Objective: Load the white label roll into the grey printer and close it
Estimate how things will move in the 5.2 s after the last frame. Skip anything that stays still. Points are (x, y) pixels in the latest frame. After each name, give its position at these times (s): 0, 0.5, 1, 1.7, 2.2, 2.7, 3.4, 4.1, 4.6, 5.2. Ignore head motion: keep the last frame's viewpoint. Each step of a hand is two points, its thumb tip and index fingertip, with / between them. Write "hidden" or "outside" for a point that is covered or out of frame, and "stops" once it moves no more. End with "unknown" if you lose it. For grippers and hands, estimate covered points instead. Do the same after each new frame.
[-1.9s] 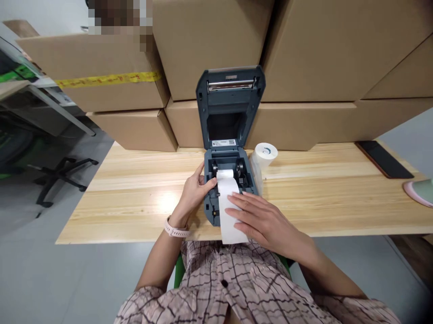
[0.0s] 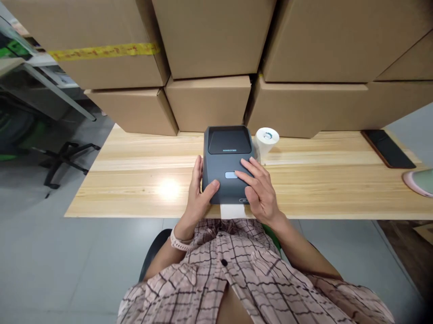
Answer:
grey label printer lid: (229, 164) (229, 163) (229, 162) (229, 95) (230, 82) stops
small white label roll: (226, 158) (226, 158) (226, 158) (226, 158) (225, 156) (223, 162) (287, 152) stops
large white label roll: (266, 141) (266, 141) (266, 141) (266, 141) (266, 141) (266, 141) (266, 141) (269, 129) (224, 153) (225, 153)
left hand: (217, 177)/(200, 154) (227, 214)/(228, 210) (224, 218)/(226, 215) (218, 155)/(209, 134) (212, 160)/(206, 138) (208, 160)/(201, 137) stops
right hand: (247, 186)/(233, 171) (249, 187)/(233, 174) (225, 198)/(225, 179) (265, 27)/(244, 14) (230, 150)/(225, 154) (226, 161)/(216, 161) (282, 162)/(279, 150) (272, 140)/(255, 119) (227, 165)/(219, 151) (233, 198)/(220, 183)

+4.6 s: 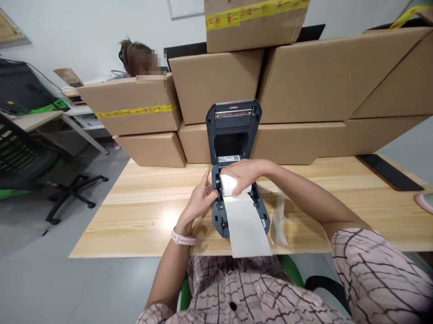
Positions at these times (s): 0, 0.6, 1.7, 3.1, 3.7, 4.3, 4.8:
grey label printer lid: (233, 130) (233, 130) (233, 130) (242, 193) (239, 194) stops
left hand: (216, 192)/(208, 167) (217, 192)/(209, 169) (219, 191)/(214, 170) (221, 211)/(202, 185) (225, 217)/(211, 194) (227, 245)/(233, 248) (213, 231)/(210, 206)
right hand: (236, 196)/(227, 182) (247, 232)/(232, 215) (237, 242)/(231, 224) (276, 224)/(251, 206) (265, 216)/(247, 205) (247, 222)/(238, 211) (268, 222)/(265, 193)

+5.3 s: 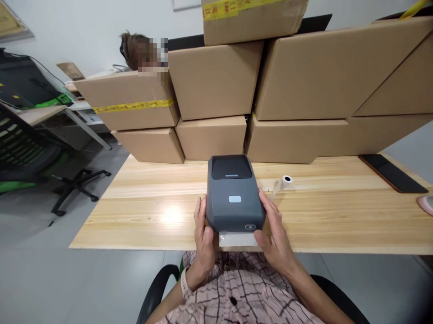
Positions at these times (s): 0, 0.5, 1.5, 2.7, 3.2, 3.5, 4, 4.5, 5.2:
grey label printer lid: (233, 191) (229, 131) (229, 126) stops
small white label roll: (286, 182) hidden hidden (266, 180) (226, 190) (228, 189) stops
large white label roll: hidden (230, 183) (274, 165) (264, 164) stops
left hand: (207, 227)/(204, 200) (212, 176)/(204, 160) (212, 191)/(213, 173) (212, 191)/(213, 173) (213, 191)/(213, 173) (217, 189)/(213, 174) (221, 187)/(213, 173) (221, 186)/(214, 173) (205, 174)/(213, 175)
right hand: (254, 232)/(261, 194) (243, 120)/(256, 87) (277, 181)/(257, 134) (264, 191)/(251, 181) (229, 195)/(225, 193) (235, 219)/(228, 215) (234, 224)/(225, 217) (232, 225)/(225, 217) (257, 90)/(238, 96)

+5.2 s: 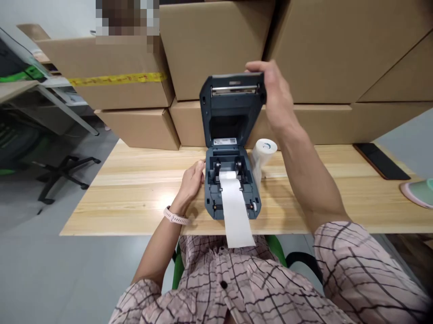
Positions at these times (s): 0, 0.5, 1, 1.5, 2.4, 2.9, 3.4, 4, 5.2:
grey label printer lid: (231, 106) (232, 176) (232, 177) (232, 178) (237, 153) (230, 106) stops
small white label roll: (228, 176) (228, 176) (228, 176) (228, 176) (228, 176) (228, 176) (225, 174) (302, 164) hidden
left hand: (202, 159)/(210, 160) (221, 216)/(231, 192) (215, 232)/(224, 213) (224, 229)/(234, 231) (193, 156)/(197, 153) (221, 173)/(208, 152) (212, 177)/(201, 149) stops
right hand: (267, 59)/(243, 68) (255, 209)/(239, 194) (256, 208)/(237, 196) (249, 212)/(236, 193) (259, 202)/(258, 152) (237, 119)/(229, 101) (230, 173)/(220, 175) (296, 173)/(291, 164) (260, 152)/(249, 120)

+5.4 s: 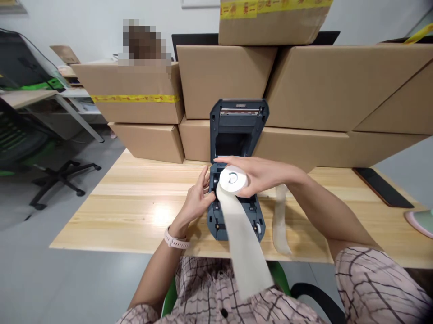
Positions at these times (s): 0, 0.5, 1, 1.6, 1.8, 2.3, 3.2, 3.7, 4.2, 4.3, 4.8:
grey label printer lid: (237, 129) (237, 129) (237, 129) (237, 129) (237, 129) (237, 129) (238, 194) stops
left hand: (218, 192)/(207, 164) (215, 193)/(204, 164) (215, 195)/(202, 164) (216, 192)/(206, 164) (217, 191)/(206, 164) (220, 194)/(207, 168) (212, 214)/(193, 182) (222, 215)/(205, 187) (226, 256)/(226, 252) (222, 251)/(227, 255) (214, 258)/(220, 249)
right hand: (239, 194)/(214, 161) (234, 201)/(204, 168) (225, 200)/(210, 169) (232, 255)/(225, 220) (229, 256)/(225, 220) (240, 259)/(229, 221) (257, 248)/(244, 220) (257, 237)/(241, 221) (257, 235)/(240, 227) (255, 234)/(240, 229) (232, 230)/(233, 211)

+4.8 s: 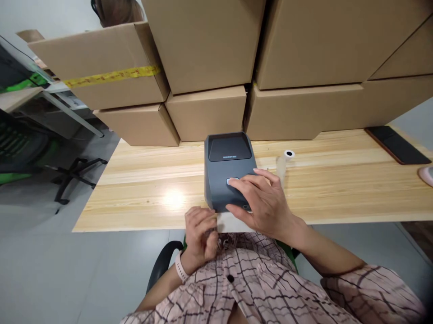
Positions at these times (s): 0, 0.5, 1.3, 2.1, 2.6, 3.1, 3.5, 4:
grey label printer lid: (230, 169) (231, 171) (230, 112) (226, 98) stops
small white label roll: (289, 157) (289, 157) (289, 157) (289, 157) (289, 157) (289, 157) (282, 162) (221, 169)
large white label roll: (228, 161) (228, 161) (228, 161) (226, 162) (290, 123) (262, 143) stops
left hand: (213, 228)/(217, 219) (213, 209)/(202, 184) (199, 151)/(196, 138) (209, 171)/(204, 147) stops
right hand: (226, 202)/(225, 184) (256, 199)/(261, 171) (249, 120)/(266, 67) (222, 174)/(205, 145) (284, 139)/(278, 91) (279, 135)/(273, 121) (281, 168)/(267, 162) (219, 171)/(204, 151)

